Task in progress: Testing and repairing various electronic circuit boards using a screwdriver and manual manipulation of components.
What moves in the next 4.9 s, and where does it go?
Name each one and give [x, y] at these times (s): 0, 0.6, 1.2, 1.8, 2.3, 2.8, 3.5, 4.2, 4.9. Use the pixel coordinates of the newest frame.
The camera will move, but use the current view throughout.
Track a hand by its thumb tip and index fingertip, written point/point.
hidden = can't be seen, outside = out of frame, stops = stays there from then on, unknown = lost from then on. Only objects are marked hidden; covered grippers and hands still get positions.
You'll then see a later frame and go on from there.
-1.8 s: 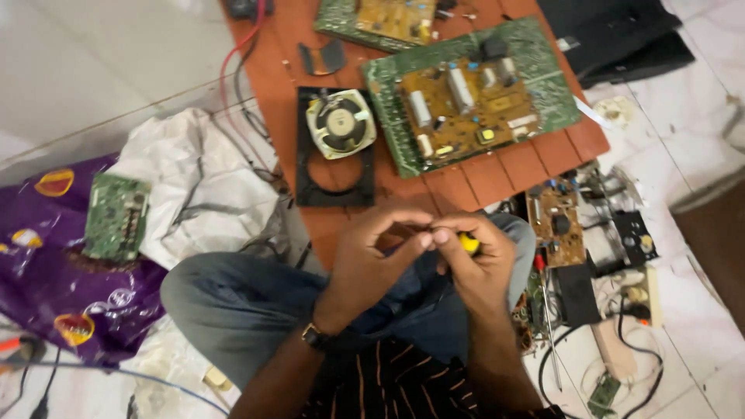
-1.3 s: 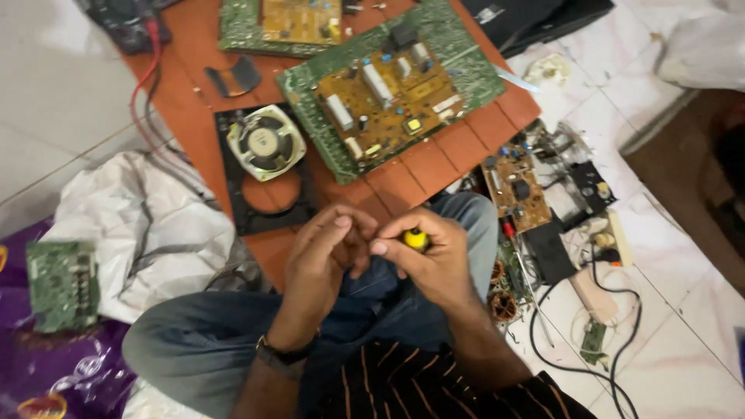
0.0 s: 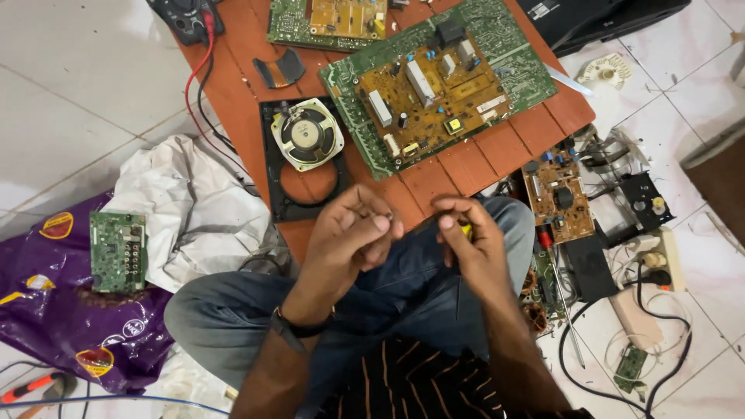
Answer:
yellow and black screwdriver: [463, 234] [510, 239] [514, 230] [510, 233] [510, 232] [518, 227] [515, 229] stops
left hand: [387, 218]/[388, 211] [296, 86]/[305, 55] [313, 34]/[327, 24] [335, 45]/[339, 51] [318, 28]/[325, 29] [373, 17]/[378, 22] [453, 38]/[449, 47] [444, 47]/[427, 68] [438, 39]/[420, 59]
right hand: [447, 217]/[440, 204] [507, 209]/[500, 202] [512, 205]/[506, 204] stops

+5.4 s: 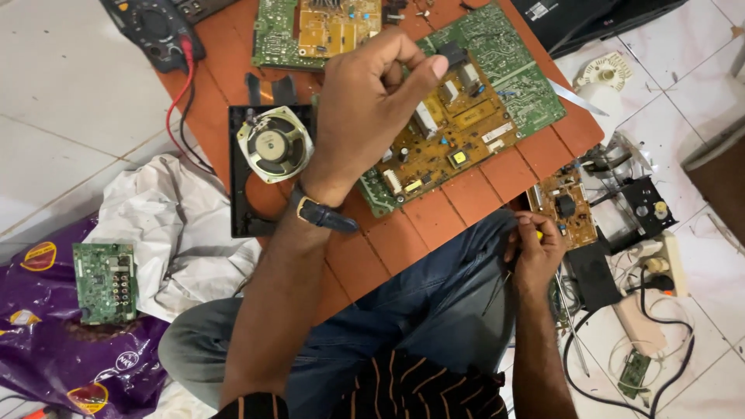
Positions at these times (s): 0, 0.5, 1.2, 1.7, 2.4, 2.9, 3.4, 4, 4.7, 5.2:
yellow and black screwdriver: [524, 246] [527, 250] [522, 257] [517, 247] [516, 245] [471, 319] [693, 260] [571, 237] [538, 230] [536, 230]
left hand: [439, 68]/[426, 80] [414, 54]/[408, 60] [410, 52]/[400, 66] [411, 57]/[404, 59] [411, 61]/[401, 63] [410, 64]/[402, 66] [454, 79]/[449, 80] [472, 126]/[447, 132] [477, 130]/[450, 129] [478, 132]/[453, 127]
right hand: [526, 221]/[519, 217] [529, 224]/[522, 220] [521, 233]/[518, 230] [515, 223]/[511, 219] [511, 225]/[510, 219] [460, 329]/[459, 305] [643, 249]/[719, 214] [543, 241]/[561, 218] [523, 230]/[528, 220] [520, 229]/[526, 220]

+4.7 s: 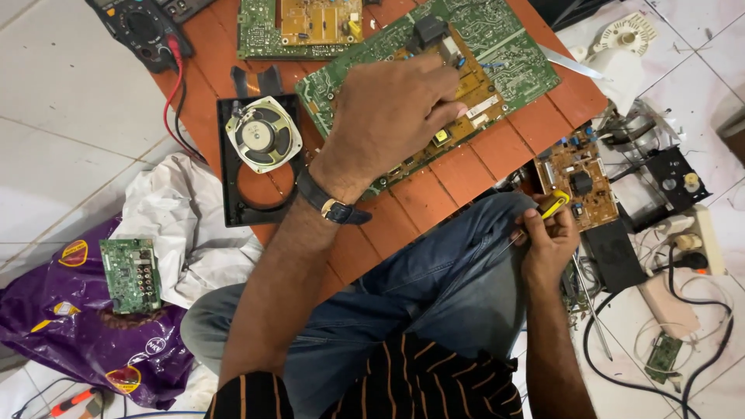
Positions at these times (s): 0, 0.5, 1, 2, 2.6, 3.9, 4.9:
yellow and black screwdriver: [547, 209] [545, 209] [545, 208] [545, 207] [544, 207] outside [549, 87]
left hand: [461, 105]/[432, 105] [463, 107]/[436, 103] [462, 109]/[442, 97] [458, 106]/[441, 111] [455, 105]/[440, 110] [456, 112]/[448, 107] [462, 107]/[444, 101]
right hand: [531, 210]/[537, 200] [527, 209]/[535, 199] [526, 209]/[533, 199] [526, 208]/[533, 198] [526, 208]/[533, 198] outside [503, 106]/[517, 87]

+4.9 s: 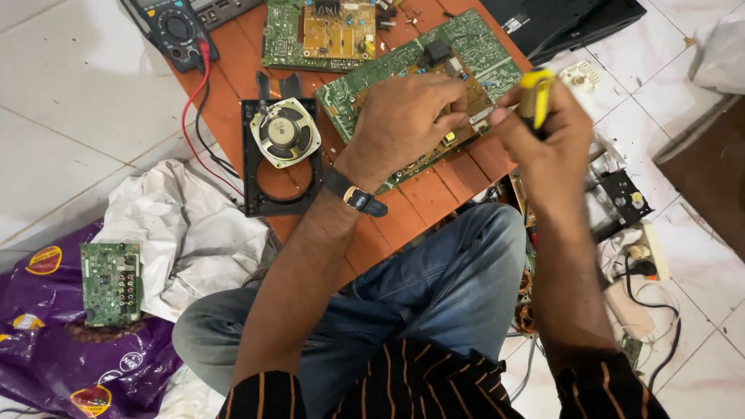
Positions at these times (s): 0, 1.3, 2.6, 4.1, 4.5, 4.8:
yellow and black screwdriver: [534, 102] [494, 115] [486, 114] stops
left hand: [464, 118]/[450, 112] [459, 116]/[446, 118] [457, 111]/[442, 113] [443, 108]/[443, 104] stops
right hand: [498, 117]/[509, 102] [468, 136]/[471, 118] [461, 129]/[467, 121] [469, 141]/[475, 139] [465, 140]/[470, 133] [467, 138]/[478, 138]

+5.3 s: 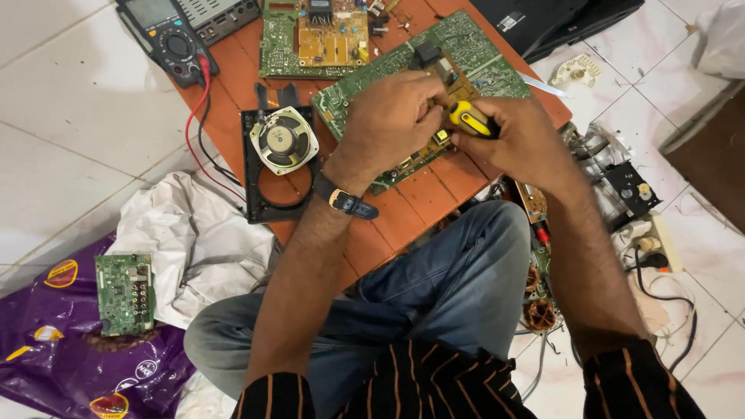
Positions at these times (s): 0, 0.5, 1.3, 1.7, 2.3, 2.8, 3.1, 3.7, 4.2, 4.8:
yellow and black screwdriver: [473, 120] [474, 107] [489, 94] [486, 94] [474, 98] [478, 93] [481, 94] [469, 96] [469, 95] [466, 89]
left hand: [434, 109]/[437, 105] [432, 110]/[432, 111] [435, 113]/[438, 112] [435, 112]/[439, 111] [437, 118]/[432, 121] stops
right hand: [459, 144]/[468, 138] [464, 137]/[462, 123] [460, 119]/[469, 106] [458, 120]/[467, 108] [461, 124]/[464, 112] [459, 117]/[469, 109] [464, 121]/[467, 111] [464, 125]/[471, 118] [462, 126]/[468, 117] [453, 126]/[464, 119]

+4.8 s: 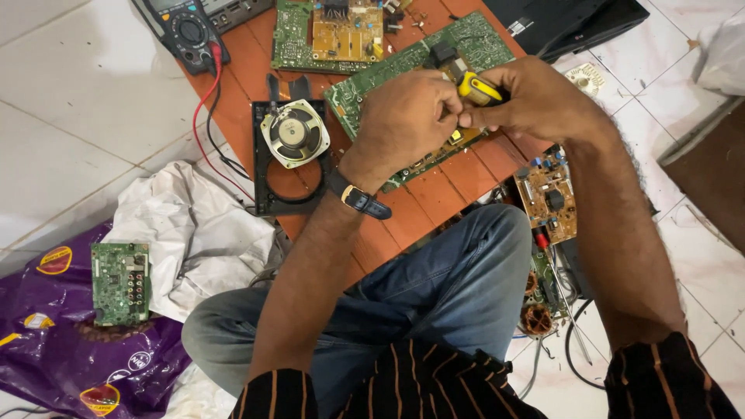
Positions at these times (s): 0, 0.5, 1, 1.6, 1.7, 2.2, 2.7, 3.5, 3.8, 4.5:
yellow and black screwdriver: [480, 90] [483, 89] [487, 80] [477, 78] [477, 75] [479, 83] [479, 84] [482, 79] [501, 69] [534, 35]
right hand: [465, 126]/[476, 119] [465, 128]/[479, 118] [467, 127]/[479, 104] [455, 122]/[476, 104] [453, 122]/[471, 105] [453, 123]/[473, 110] [453, 124]/[471, 108] [456, 117]/[477, 104] [490, 87]/[491, 83] [538, 39]/[516, 4]

